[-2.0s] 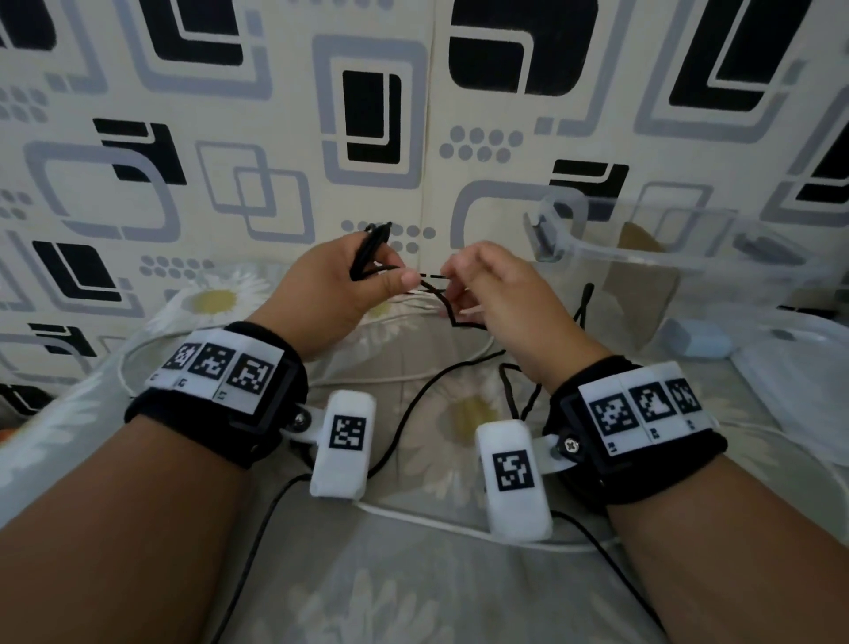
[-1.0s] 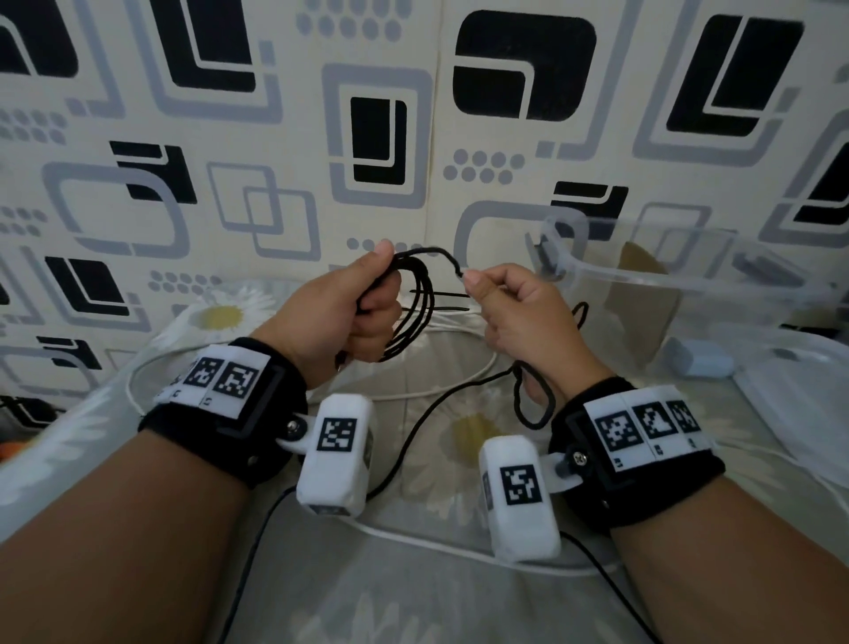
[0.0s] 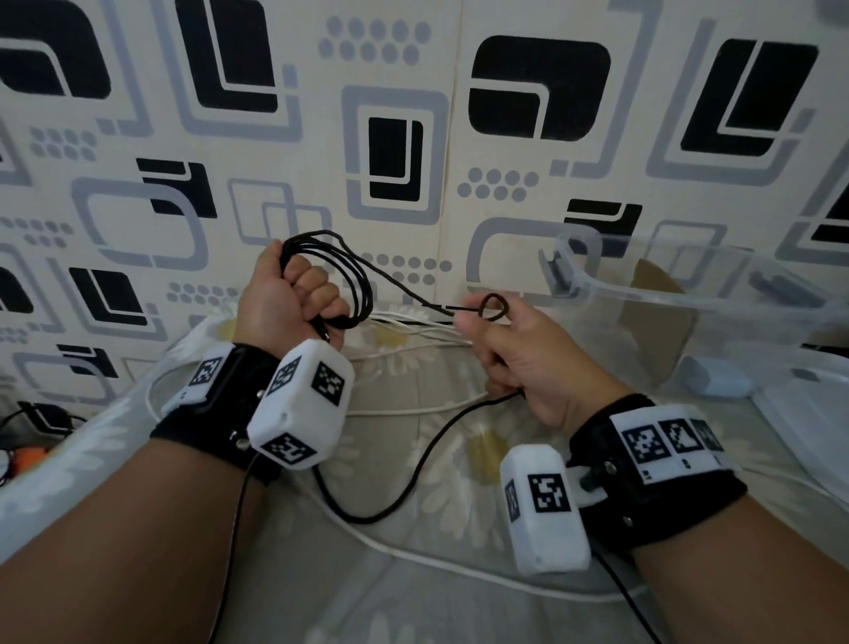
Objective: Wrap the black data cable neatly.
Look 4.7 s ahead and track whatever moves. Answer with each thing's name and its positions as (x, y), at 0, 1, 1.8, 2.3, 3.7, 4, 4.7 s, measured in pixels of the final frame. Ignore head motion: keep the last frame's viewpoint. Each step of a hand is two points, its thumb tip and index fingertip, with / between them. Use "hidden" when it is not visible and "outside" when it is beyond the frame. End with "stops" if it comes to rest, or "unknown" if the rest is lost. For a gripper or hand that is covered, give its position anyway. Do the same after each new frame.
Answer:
black data cable: (353, 276) (367, 280) (417, 288) (405, 288) (395, 313) (403, 276) (390, 276)
left hand: (284, 240)/(284, 281) (314, 232)/(307, 283) (361, 220)/(343, 279) (350, 232)/(334, 280) (401, 257)/(409, 281) (420, 273)/(413, 298) (404, 270)/(394, 296)
right hand: (462, 302)/(459, 303) (469, 332)/(473, 315) (450, 332)/(446, 328) (448, 336)/(439, 323) (444, 376)/(431, 342) (438, 362)/(431, 334) (442, 330)/(435, 331)

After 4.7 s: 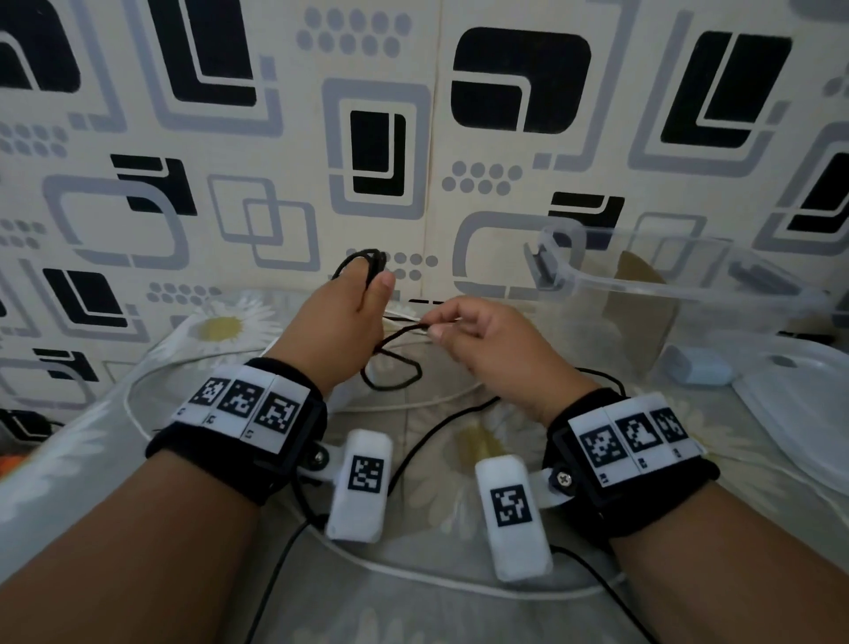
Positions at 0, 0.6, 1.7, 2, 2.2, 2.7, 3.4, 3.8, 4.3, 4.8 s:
black data cable: (374, 271) (367, 293) (427, 321) (444, 308) (439, 301) (430, 297) (370, 270) (319, 284) (310, 291) (381, 273)
left hand: (388, 264)/(379, 292) (359, 238)/(380, 269) (453, 333)/(430, 353) (446, 306)/(434, 348) (421, 273)/(423, 324) (377, 237)/(393, 282) (308, 226)/(325, 249) (276, 235)/(283, 250) (278, 230)/(285, 247) (399, 271)/(397, 295)
right hand: (427, 325)/(420, 326) (435, 349)/(423, 356) (507, 245)/(499, 252) (504, 257)/(493, 268) (485, 269)/(472, 283) (462, 289)/(441, 309) (420, 346)/(428, 330) (416, 387)/(412, 349) (403, 385)/(393, 373) (403, 361)/(390, 354)

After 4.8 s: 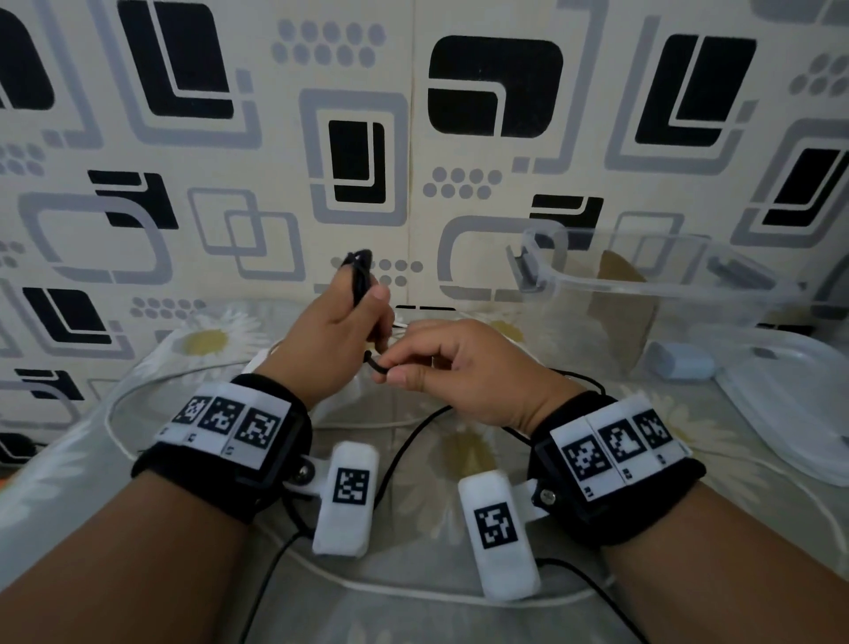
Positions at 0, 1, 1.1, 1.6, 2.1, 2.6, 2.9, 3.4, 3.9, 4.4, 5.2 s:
black data cable: (362, 281) (415, 324) (425, 339) (383, 275) (331, 237) (311, 276) (277, 285) (308, 272) (390, 318) (396, 314) (304, 296)
left hand: (380, 279)/(380, 303) (424, 328)/(403, 365) (421, 329)/(400, 371) (348, 263)/(338, 319) (281, 231)/(296, 290) (245, 238)/(265, 272) (212, 253)/(233, 280) (285, 240)/(294, 288) (358, 258)/(345, 313) (343, 237)/(340, 291) (252, 235)/(255, 259)
right hand: (387, 369)/(374, 362) (437, 328)/(451, 312) (439, 328)/(455, 315) (444, 292)/(441, 320) (494, 223)/(427, 292) (467, 268)/(462, 305) (441, 344)/(457, 368) (489, 238)/(480, 198) (451, 279)/(445, 293) (419, 316)/(407, 344) (427, 376)/(398, 350)

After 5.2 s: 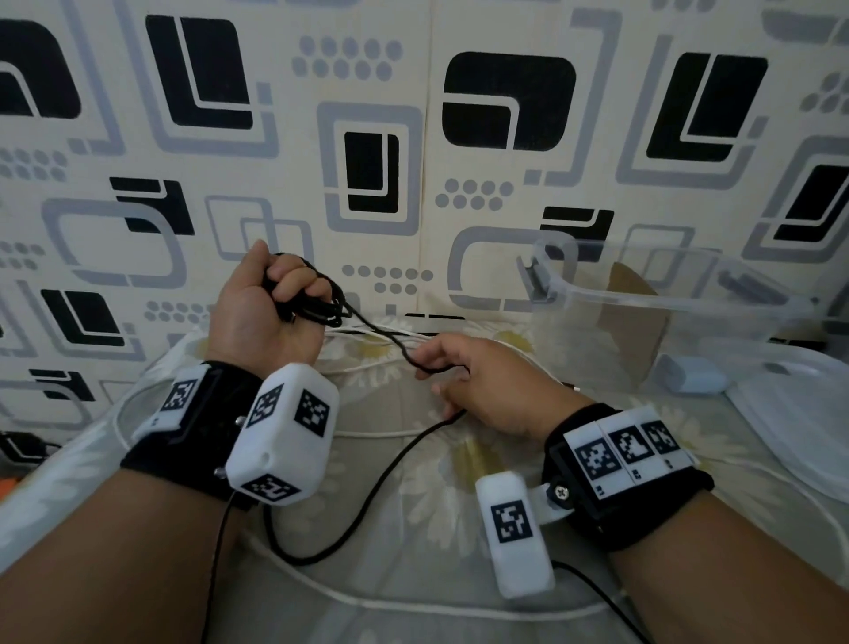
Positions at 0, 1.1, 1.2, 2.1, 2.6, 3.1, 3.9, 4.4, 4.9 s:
black data cable: (318, 303) (386, 295) (399, 303) (419, 346) (429, 342) (447, 354) (444, 374) (441, 367) (374, 288)
left hand: (269, 243)/(272, 266) (402, 328)/(407, 306) (420, 340)/(412, 322) (448, 358)/(451, 372) (451, 365)/(419, 372) (438, 324)/(397, 351) (431, 327)/(455, 355) (426, 293)/(439, 352) (309, 235)/(327, 275)
right hand: (437, 384)/(409, 358) (423, 350)/(415, 346) (426, 334)/(425, 326) (431, 322)/(421, 310) (443, 305)/(425, 319) (457, 287)/(441, 331) (450, 291)/(451, 340) (452, 288)/(440, 334) (469, 305)/(463, 304)

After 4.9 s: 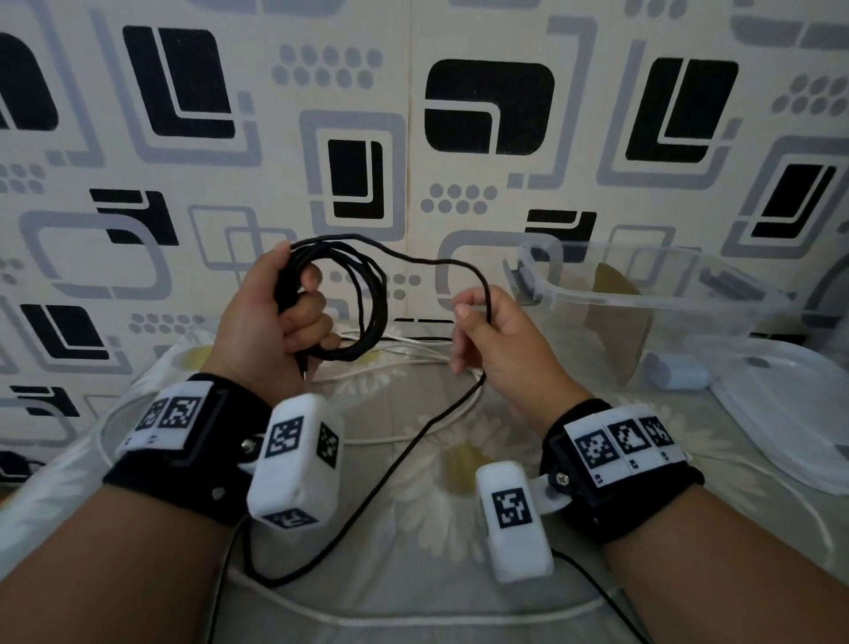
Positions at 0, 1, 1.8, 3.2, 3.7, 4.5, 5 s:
black data cable: (361, 295) (325, 288) (303, 304) (400, 351) (380, 325) (383, 343) (365, 307)
left hand: (294, 243)/(313, 283) (244, 253)/(260, 286) (259, 274)/(272, 272) (440, 376)/(426, 372) (398, 318)/(381, 331) (372, 275)/(363, 327) (309, 247)/(316, 291)
right hand: (456, 309)/(450, 309) (428, 343)/(428, 344) (413, 383)/(384, 373) (401, 354)/(426, 337) (390, 404)/(379, 419) (459, 309)/(463, 314) (436, 342)/(434, 323)

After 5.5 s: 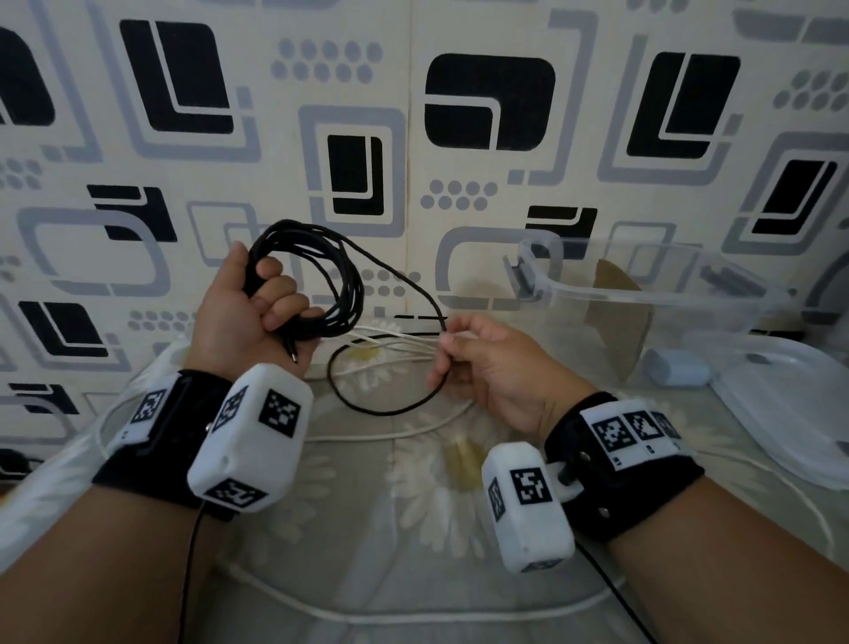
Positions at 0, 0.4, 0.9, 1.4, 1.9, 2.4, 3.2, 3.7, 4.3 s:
black data cable: (332, 279) (317, 277) (318, 295) (362, 318) (402, 331) (416, 331) (370, 294) (393, 315) (378, 297)
left hand: (244, 239)/(266, 272) (226, 248)/(256, 275) (248, 255)/(268, 276) (354, 258)/(371, 290) (415, 279)/(426, 319) (447, 334)/(434, 355) (332, 241)/(355, 293) (356, 256)/(376, 313) (305, 238)/(336, 286)
right hand: (437, 336)/(440, 329) (423, 350)/(419, 339) (440, 365)/(386, 347) (410, 371)/(376, 358) (408, 346)/(442, 331) (431, 312)/(448, 308) (421, 327)/(414, 343) (489, 274)/(481, 265) (449, 310)/(436, 303)

